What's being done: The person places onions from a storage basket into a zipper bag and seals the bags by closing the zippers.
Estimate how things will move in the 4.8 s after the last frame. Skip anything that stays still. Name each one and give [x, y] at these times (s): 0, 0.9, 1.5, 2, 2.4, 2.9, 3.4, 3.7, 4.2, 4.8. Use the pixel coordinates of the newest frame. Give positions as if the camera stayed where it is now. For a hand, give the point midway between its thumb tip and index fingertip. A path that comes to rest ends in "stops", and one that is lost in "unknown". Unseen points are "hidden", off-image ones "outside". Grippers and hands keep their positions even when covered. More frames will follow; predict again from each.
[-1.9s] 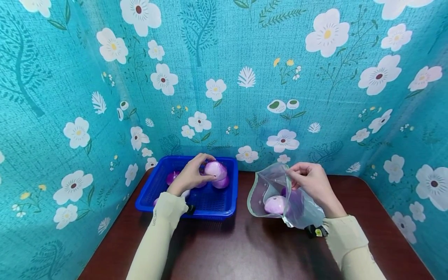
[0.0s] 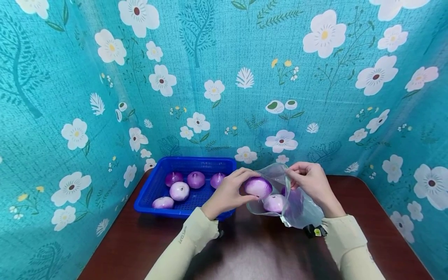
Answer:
purple and white onion: [258, 187] [267, 194] [267, 203] stops
light purple onion: [196, 180] [196, 180] [196, 180] [196, 180] [196, 180] [197, 179] [198, 180] [198, 179] [197, 166] [205, 176]
left hand: [264, 188] [264, 189] [233, 179] [205, 166] [199, 171] [200, 179] [201, 179] [201, 179] [202, 165] [208, 177]

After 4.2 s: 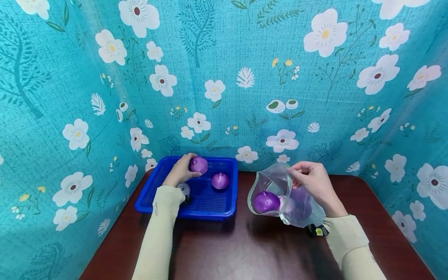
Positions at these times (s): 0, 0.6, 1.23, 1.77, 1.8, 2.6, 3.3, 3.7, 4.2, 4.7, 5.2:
light purple onion: [198, 166] [206, 176] [225, 182] [257, 186] [258, 186] [286, 187] stops
left hand: [202, 165] [209, 177] [228, 182] [261, 187] [263, 188] [271, 186] [251, 181] [228, 177] [194, 179] [187, 188] [186, 190]

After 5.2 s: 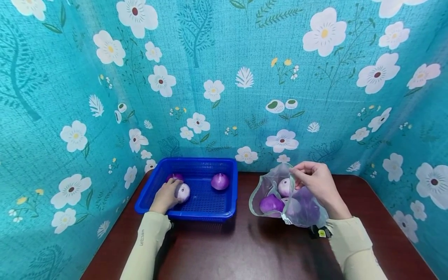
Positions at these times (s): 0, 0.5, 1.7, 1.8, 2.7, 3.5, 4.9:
pale white onion: [181, 192] [182, 192] [200, 176] [203, 176] [252, 198] [274, 190] [286, 189]
left hand: [186, 191] [185, 191] [203, 178] [206, 178] [256, 199] [272, 192] [223, 168]

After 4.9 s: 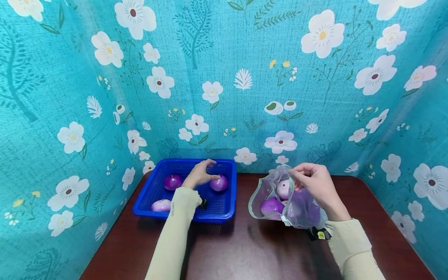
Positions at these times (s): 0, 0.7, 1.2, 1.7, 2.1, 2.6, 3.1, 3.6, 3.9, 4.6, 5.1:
round purple onion: [219, 183] [220, 183] [216, 181] [218, 167] [228, 173] [228, 183] [241, 192] [258, 198] [265, 198] [275, 194] [281, 194]
left hand: [222, 170] [223, 183] [220, 182] [223, 168] [231, 174] [231, 184] [245, 192] [264, 200] [269, 200] [272, 197] [259, 197]

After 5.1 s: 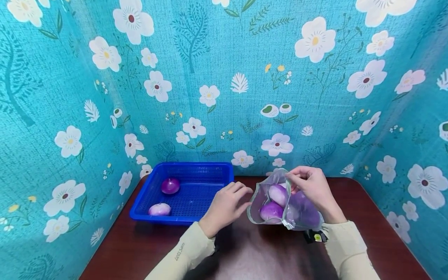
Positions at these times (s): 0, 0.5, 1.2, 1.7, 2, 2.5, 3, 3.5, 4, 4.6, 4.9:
pale pink and purple onion: [160, 210] [160, 210] [160, 210] [165, 208] [166, 207] [166, 193] [183, 189] [205, 193] [225, 197] [245, 202] [256, 201]
left hand: [256, 198] [210, 190] [173, 201] [171, 207] [174, 207] [176, 193] [189, 188] [213, 193] [232, 197] [255, 205] [265, 205]

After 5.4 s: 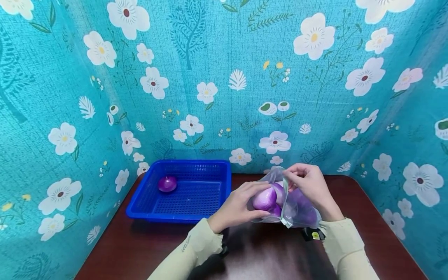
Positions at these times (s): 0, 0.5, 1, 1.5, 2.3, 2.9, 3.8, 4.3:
translucent zipper bag: [286, 200] [287, 199] [287, 199] [287, 199] [283, 199] [282, 199] [279, 198] [276, 196]
purple and white onion: [273, 213] [273, 213] [273, 213] [273, 213] [273, 213] [273, 213] [269, 206] [263, 198]
pale pink and purple onion: [265, 198] [272, 198] [273, 197] [272, 194] [272, 194] [272, 194] [270, 184] [284, 186]
left hand: [275, 201] [282, 202] [278, 200] [270, 199] [243, 187] [212, 191] [251, 193] [250, 176]
right hand: [288, 174] [288, 173] [289, 172] [289, 172] [289, 171] [288, 171] [296, 167] [308, 161]

